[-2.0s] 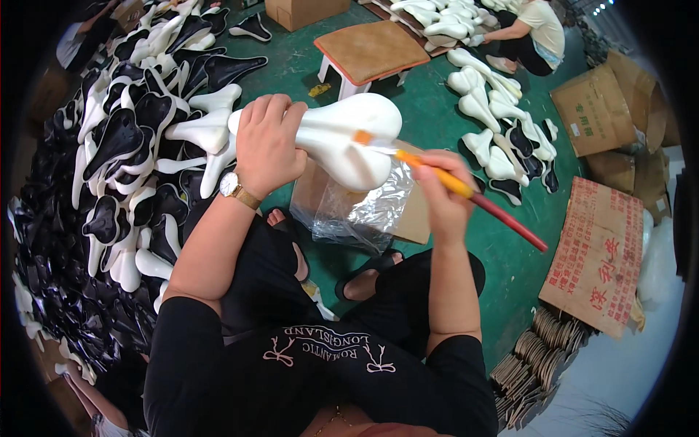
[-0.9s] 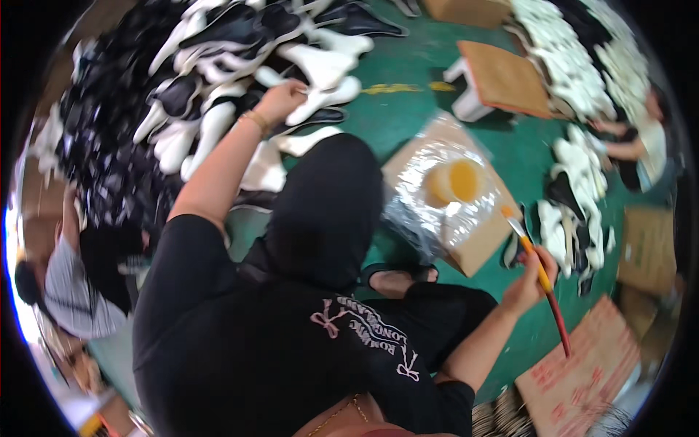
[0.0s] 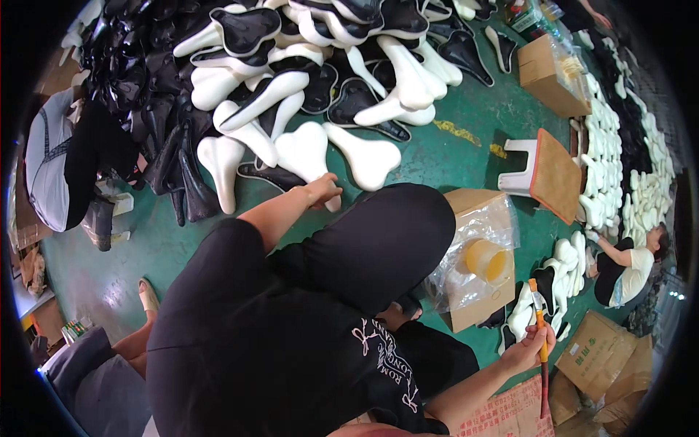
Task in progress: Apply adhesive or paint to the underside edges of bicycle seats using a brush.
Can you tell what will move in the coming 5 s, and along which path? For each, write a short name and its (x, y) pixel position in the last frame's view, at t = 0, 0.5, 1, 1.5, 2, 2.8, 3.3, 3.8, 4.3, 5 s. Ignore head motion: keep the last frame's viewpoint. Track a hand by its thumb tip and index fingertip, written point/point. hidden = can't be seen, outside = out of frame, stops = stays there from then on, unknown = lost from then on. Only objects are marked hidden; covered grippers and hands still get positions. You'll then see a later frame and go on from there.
red and yellow brush: (543, 341) (543, 312) (528, 344) (511, 308) (529, 333) (525, 334) (526, 323) (533, 325) (525, 330) (525, 317)
white bicycle seat, black underside: (307, 156) (298, 153) (527, 152) (511, 298) (522, 315) (525, 311) (528, 295) (531, 291) (537, 296) (540, 280)
left hand: (341, 191)/(335, 181) (302, 163)/(291, 138) (479, 96)/(497, 120) (482, 230)/(458, 255) (486, 265)/(476, 262) (478, 280)/(488, 243) (474, 269)/(493, 228) (468, 269)/(496, 225) (474, 279)/(509, 230) (519, 248)/(525, 210)
right hand: (543, 331)/(545, 325) (546, 313)/(544, 306) (527, 321)/(530, 318) (505, 286)/(508, 282) (524, 307)/(529, 304) (511, 313)/(512, 311) (517, 299)/(518, 297) (525, 303)/(527, 300) (515, 308)/(516, 306) (517, 294)/(521, 292)

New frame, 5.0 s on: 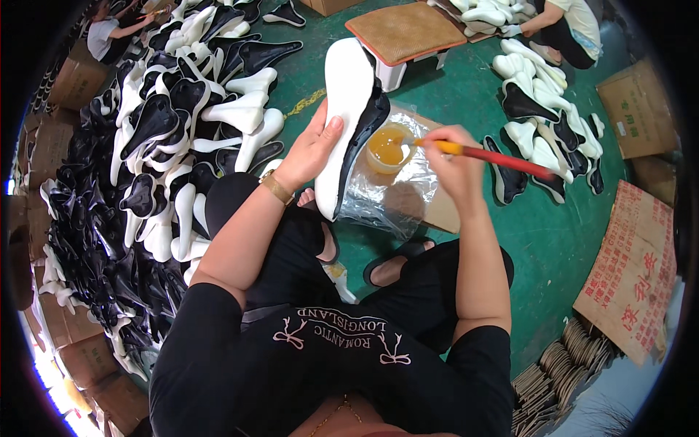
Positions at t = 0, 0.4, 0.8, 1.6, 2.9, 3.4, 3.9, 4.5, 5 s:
red and yellow brush: (470, 152) (475, 161) (439, 200) (490, 158) (485, 147) (470, 148) (478, 145) (474, 180) (471, 171)
white bicycle seat, black underside: (349, 118) (362, 118) (355, 112) (341, 91) (316, 196) (327, 191) (333, 189) (333, 179) (333, 175)
left hand: (343, 120)/(336, 91) (353, 128)/(347, 96) (349, 110)/(348, 86) (354, 136)/(321, 79) (354, 173)/(369, 149) (350, 166)/(364, 147) (356, 167)/(372, 142) (355, 159)/(368, 134) (354, 152)/(368, 130)
right hand: (429, 144)/(432, 138) (430, 145)/(434, 141) (389, 194)/(387, 189) (449, 145)/(452, 142) (444, 140)/(444, 139) (431, 145)/(433, 141) (433, 140)/(436, 138) (421, 189)/(421, 183) (417, 167)/(419, 162)

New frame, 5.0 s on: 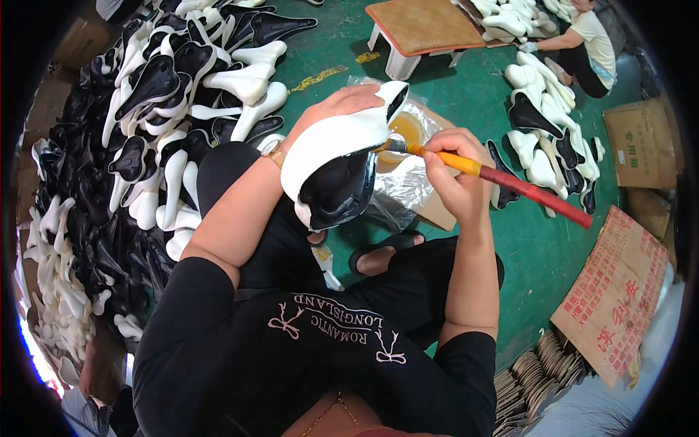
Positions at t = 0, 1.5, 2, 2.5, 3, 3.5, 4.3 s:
red and yellow brush: (483, 172) (467, 187) (478, 183) (485, 153) (510, 171) (529, 184) (502, 155)
white bicycle seat, black underside: (339, 155) (326, 113) (316, 107) (327, 83) (356, 109) (385, 64) hidden
left hand: (364, 135)/(382, 114) (336, 83)/(329, 54) (324, 75)/(319, 51) (283, 88)/(294, 56) (316, 107)/(330, 77) (352, 81)/(344, 48) (246, 202)/(230, 186)
right hand: (428, 159)/(432, 154) (411, 185)/(413, 178) (438, 166)/(443, 160) (438, 140)/(442, 136) (450, 141)/(455, 131) (495, 154)/(499, 154) (482, 143)/(484, 136)

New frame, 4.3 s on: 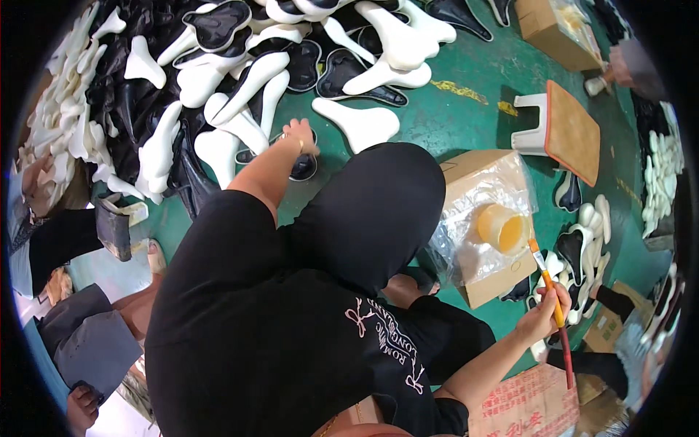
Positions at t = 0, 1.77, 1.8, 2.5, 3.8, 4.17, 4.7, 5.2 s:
red and yellow brush: (555, 308) (541, 304) (540, 301) (537, 294) (541, 291) (544, 292) (547, 311) (546, 317)
white bicycle seat, black underside: (299, 165) (443, 72) (458, 77) (451, 84) (482, 200) (480, 240) (497, 252) (494, 239)
left hand: (313, 147)/(307, 119) (392, 33)/(463, 81) (420, 37)/(478, 91) (444, 59)/(476, 99) (480, 169)/(477, 195) (492, 217)/(483, 232) (508, 241)/(502, 235) (501, 241)/(500, 213)
right hand: (551, 290)/(556, 285) (537, 268)/(539, 264) (536, 267)/(538, 263) (537, 254)/(543, 251) (529, 260)/(530, 257) (536, 264)/(537, 262) (543, 282)/(546, 280) (534, 291)/(537, 290)

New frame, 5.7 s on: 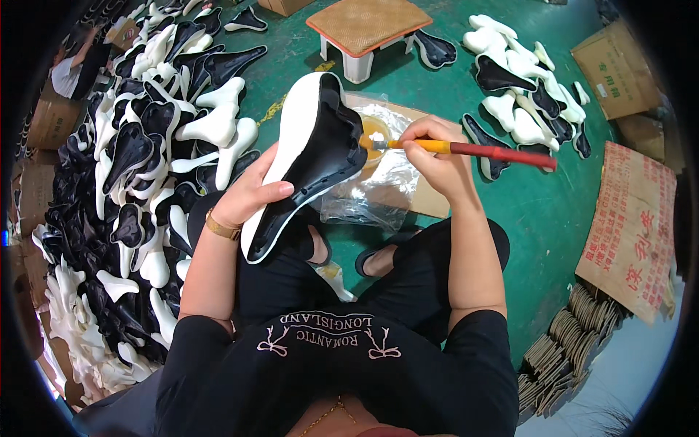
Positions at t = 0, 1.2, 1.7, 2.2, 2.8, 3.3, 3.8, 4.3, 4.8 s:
red and yellow brush: (457, 149) (442, 155) (434, 137) (454, 145) (421, 195) (456, 153) (454, 134) (454, 139) (453, 133)
white bicycle seat, black underside: (310, 155) (316, 138) (318, 113) (332, 116) (325, 113) (324, 113) (229, 139) (259, 145) (271, 176)
left hand: (293, 190)/(300, 142) (311, 189)/(300, 125) (327, 146)/(296, 98) (322, 135)/(308, 103) (314, 117)/(310, 92) (314, 122)/(310, 94) (277, 164)/(281, 132) (308, 161)/(301, 137) (299, 155)/(312, 131)
right hand: (408, 144)/(408, 142) (391, 155)/(391, 152) (394, 140)/(396, 136) (398, 138)/(399, 132) (365, 191)/(362, 186) (414, 137)/(416, 133) (407, 135)/(409, 129) (410, 130)/(413, 126) (402, 131)/(404, 130)

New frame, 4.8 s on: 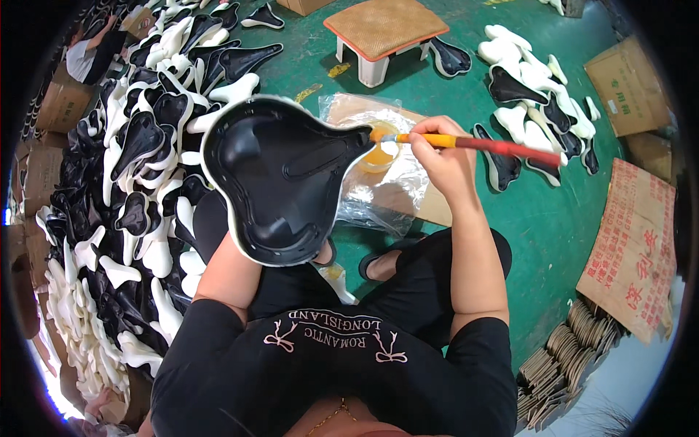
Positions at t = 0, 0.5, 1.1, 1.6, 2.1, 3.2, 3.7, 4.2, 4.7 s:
red and yellow brush: (464, 143) (467, 133) (464, 139) (460, 176) (458, 143) (427, 192) (481, 163) (468, 147) (482, 161)
white bicycle seat, black underside: (282, 175) (310, 198) (317, 192) (315, 191) (312, 172) (300, 153) (288, 130) (299, 115) (325, 131)
left hand: (311, 155)/(325, 132) (342, 165)/(354, 137) (345, 154)/(355, 126) (345, 160)/(353, 133) (334, 138)/(339, 111) (314, 114)/(310, 88) (270, 104)/(274, 82) (254, 129)/(260, 98) (284, 137)/(294, 105)
right hand: (414, 138)/(416, 137) (427, 134)/(426, 134) (431, 135)/(429, 132) (413, 181)/(412, 177) (412, 144)/(413, 139) (385, 203)/(385, 197) (433, 151)/(436, 145) (423, 143)/(424, 139) (419, 142)/(423, 132)

